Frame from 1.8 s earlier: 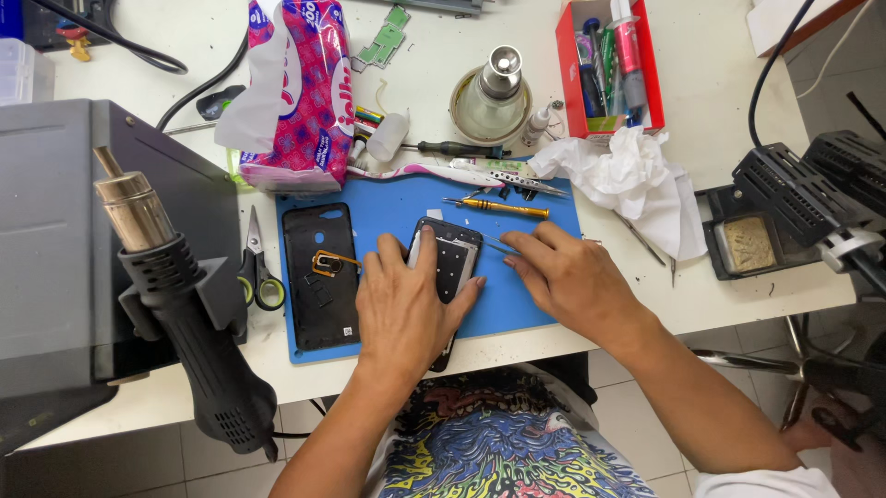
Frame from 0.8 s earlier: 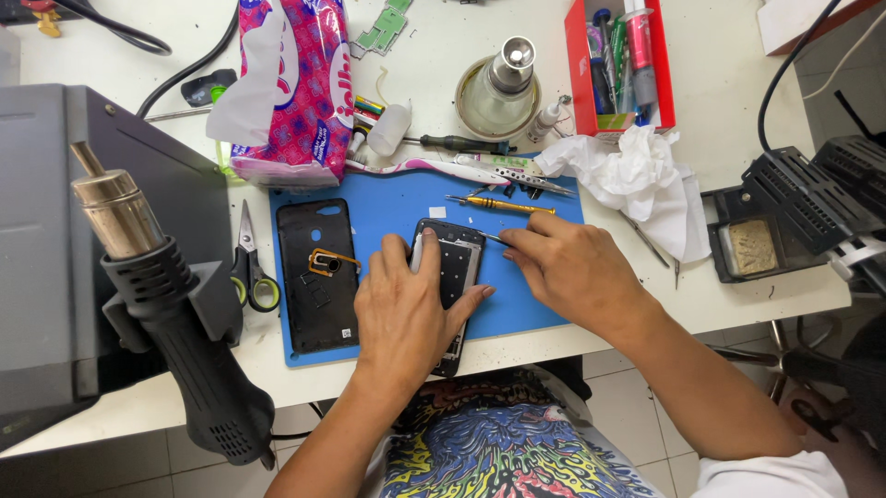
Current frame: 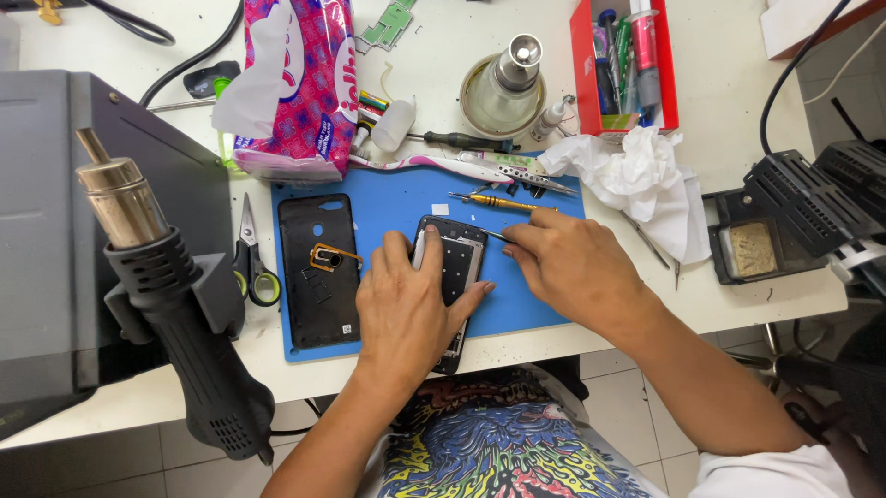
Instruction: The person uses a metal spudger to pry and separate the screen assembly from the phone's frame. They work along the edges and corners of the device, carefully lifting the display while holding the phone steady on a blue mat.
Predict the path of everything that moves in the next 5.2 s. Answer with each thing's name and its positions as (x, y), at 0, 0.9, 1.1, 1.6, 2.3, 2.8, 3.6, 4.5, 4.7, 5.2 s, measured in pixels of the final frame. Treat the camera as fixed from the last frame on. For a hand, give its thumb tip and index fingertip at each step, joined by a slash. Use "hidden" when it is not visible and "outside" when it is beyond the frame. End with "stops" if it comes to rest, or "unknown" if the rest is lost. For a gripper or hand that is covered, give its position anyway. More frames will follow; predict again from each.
dark-handled metal tweezers used as a spudger: (518, 243) (512, 237) (520, 238) (533, 252) (536, 258) (540, 260) (540, 258) (545, 274) (543, 281) (557, 244)
left hand: (485, 289)/(429, 234) (481, 291)/(424, 223) (479, 283)/(427, 209) (478, 296)/(443, 206) (473, 302)/(448, 210) (473, 303)/(454, 210) (474, 306)/(456, 209) (509, 285)/(510, 287) (505, 300)/(498, 306) (471, 281)/(469, 293)
right hand: (516, 245)/(511, 243) (510, 241)/(503, 230) (520, 240)/(514, 235) (532, 250)/(520, 247) (533, 259)/(526, 257) (535, 263)/(531, 257) (535, 263)/(528, 255) (542, 270)/(530, 273) (536, 278)/(528, 282) (562, 241)/(555, 245)

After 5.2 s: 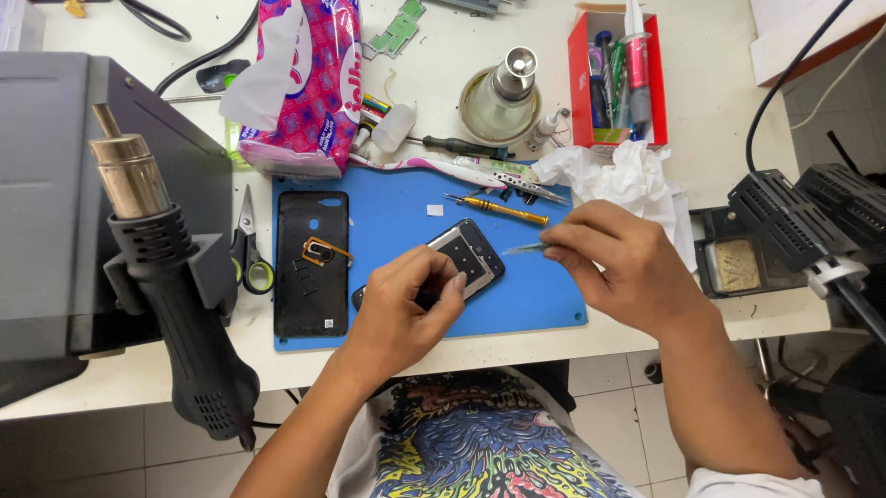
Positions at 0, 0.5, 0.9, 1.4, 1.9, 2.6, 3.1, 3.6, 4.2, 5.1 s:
dark-handled metal tweezers used as a spudger: (543, 246) (534, 260) (536, 272) (531, 273) (534, 273) (534, 277) (534, 275) (536, 274) (530, 271) (529, 266)
left hand: (459, 278)/(457, 290) (471, 295)/(455, 238) stops
right hand: (548, 243)/(542, 247) (529, 264)/(521, 254) (536, 276)/(529, 267) (529, 275)/(524, 267) (532, 276)/(527, 267) (532, 280)/(526, 269) (530, 276)/(526, 267) (534, 277)/(528, 266) (527, 274)/(522, 263) (530, 268)/(523, 261)

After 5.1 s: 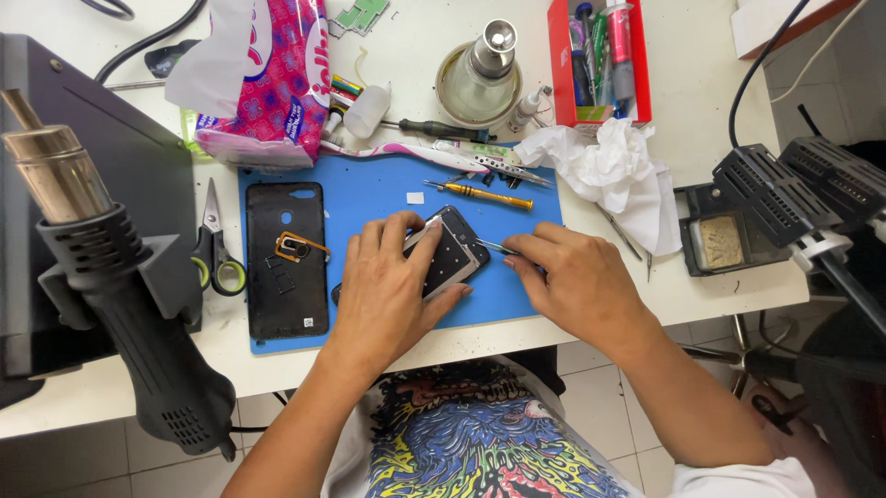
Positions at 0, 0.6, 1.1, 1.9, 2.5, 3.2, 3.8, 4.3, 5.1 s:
dark-handled metal tweezers used as a spudger: (515, 253) (513, 250) (518, 253) (509, 246) (495, 217) (498, 215) (506, 208) (501, 214) (508, 209)
left hand: (457, 290)/(437, 229) (457, 290)/(436, 229) (457, 290)/(436, 229) (456, 288)/(434, 210) (463, 278)/(432, 202) (464, 278)/(433, 195) (466, 278)/(433, 188) (465, 277)/(434, 187) (470, 284)/(444, 191)
right hand: (516, 255)/(508, 248) (514, 252)/(504, 248) (519, 255)/(509, 249) (483, 259)/(481, 230) (480, 228)/(478, 235) (484, 220)/(478, 228) (489, 212)/(484, 227) (490, 233)/(481, 225) (483, 213)/(484, 230)

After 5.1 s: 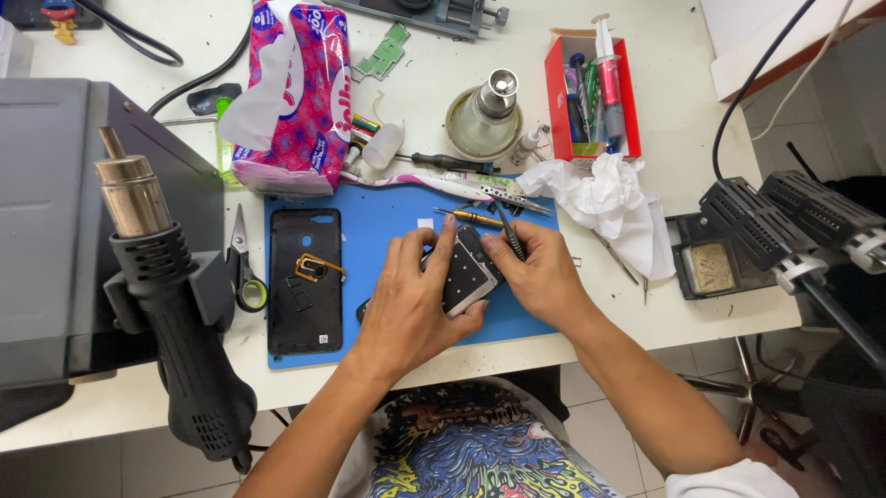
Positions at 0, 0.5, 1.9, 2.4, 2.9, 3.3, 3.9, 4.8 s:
dark-handled metal tweezers used as a spudger: (511, 235) (508, 237) (513, 275) (504, 279) (504, 279) (502, 277) (497, 273) (492, 271)
left hand: (475, 304)/(452, 218) (477, 306)/(451, 219) (469, 313)/(450, 254) (469, 313)/(450, 254) (469, 313)/(450, 254) (468, 314)/(449, 255) (466, 312)/(449, 254) (466, 312)/(439, 250)
right hand: (487, 239)/(488, 254) (493, 244)/(487, 252) (508, 272)/(510, 272) (504, 283)/(509, 285) (500, 284)/(506, 285) (498, 283)/(503, 279) (491, 276)/(498, 275) (489, 271)/(487, 271)

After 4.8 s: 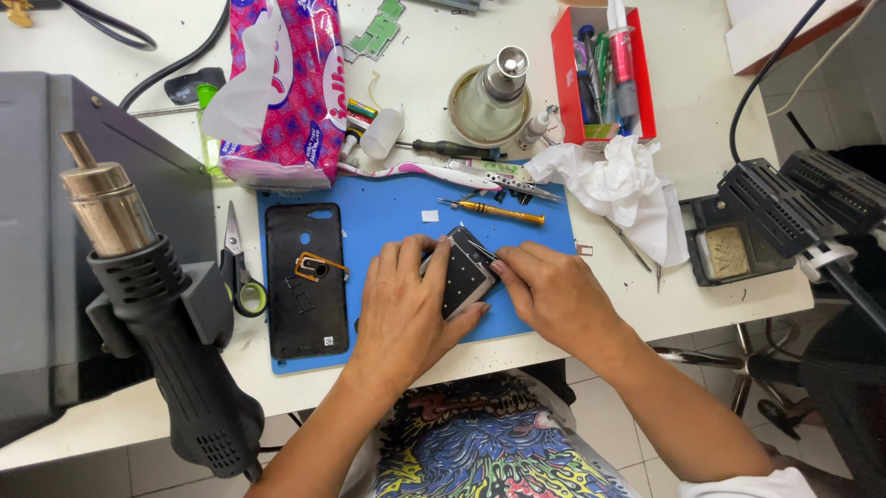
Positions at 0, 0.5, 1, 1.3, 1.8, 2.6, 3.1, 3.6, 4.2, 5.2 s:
black smartphone without back cover: (429, 289) (429, 289) (428, 288) (430, 291) (470, 274) (463, 269) (448, 275) (453, 277) (436, 288) (432, 283)
dark-handled metal tweezers used as a spudger: (500, 263) (497, 257) (497, 251) (511, 239) (545, 230) (552, 238) (529, 277) (553, 267) (540, 292) (529, 281)
left hand: (474, 307)/(445, 244) (471, 308)/(445, 255) (471, 308)/(446, 257) (474, 315)/(442, 238) (485, 300)/(442, 217) (420, 251)/(397, 207) (472, 271)/(402, 210) (486, 285)/(467, 234) (500, 313)/(458, 260) (494, 306)/(457, 254)
right hand: (497, 264)/(495, 263) (495, 261)/(494, 257) (499, 259)/(495, 254) (498, 234)/(493, 226) (521, 250)/(519, 223) (528, 255)/(526, 248) (506, 281)/(502, 271) (537, 265)/(529, 251) (536, 294)/(526, 285) (525, 283)/(520, 282)

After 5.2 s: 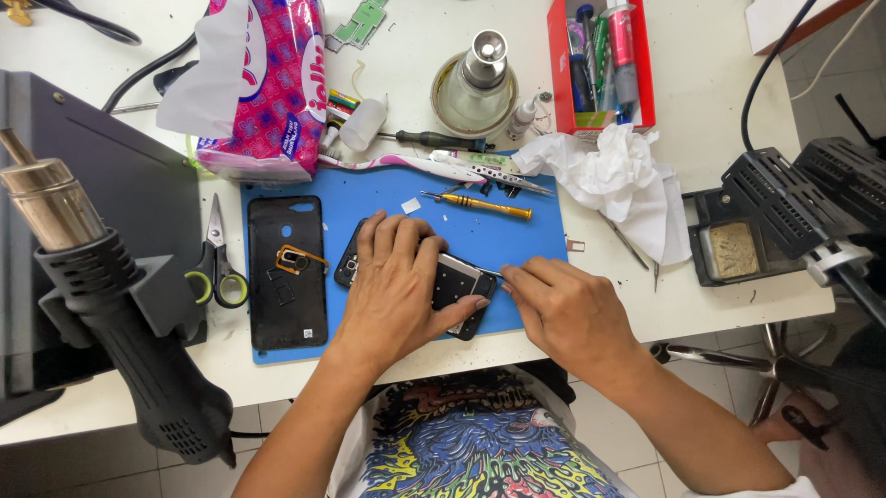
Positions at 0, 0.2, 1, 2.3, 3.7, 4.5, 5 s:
dark-handled metal tweezers used as a spudger: (514, 279) (514, 279) (502, 278) (499, 279) (491, 277) (533, 294) (511, 296)
left hand: (478, 304)/(441, 250) (479, 304)/(441, 251) (478, 305)/(441, 252) (472, 308)/(434, 225) (474, 306)/(431, 221) (479, 317)/(428, 266) (482, 317)/(431, 266)
right hand: (508, 282)/(505, 280) (508, 281)/(505, 281) (503, 280)/(498, 273) (499, 279)/(495, 283) (492, 275)/(486, 280) (513, 296)/(504, 286) (506, 300)/(510, 300)

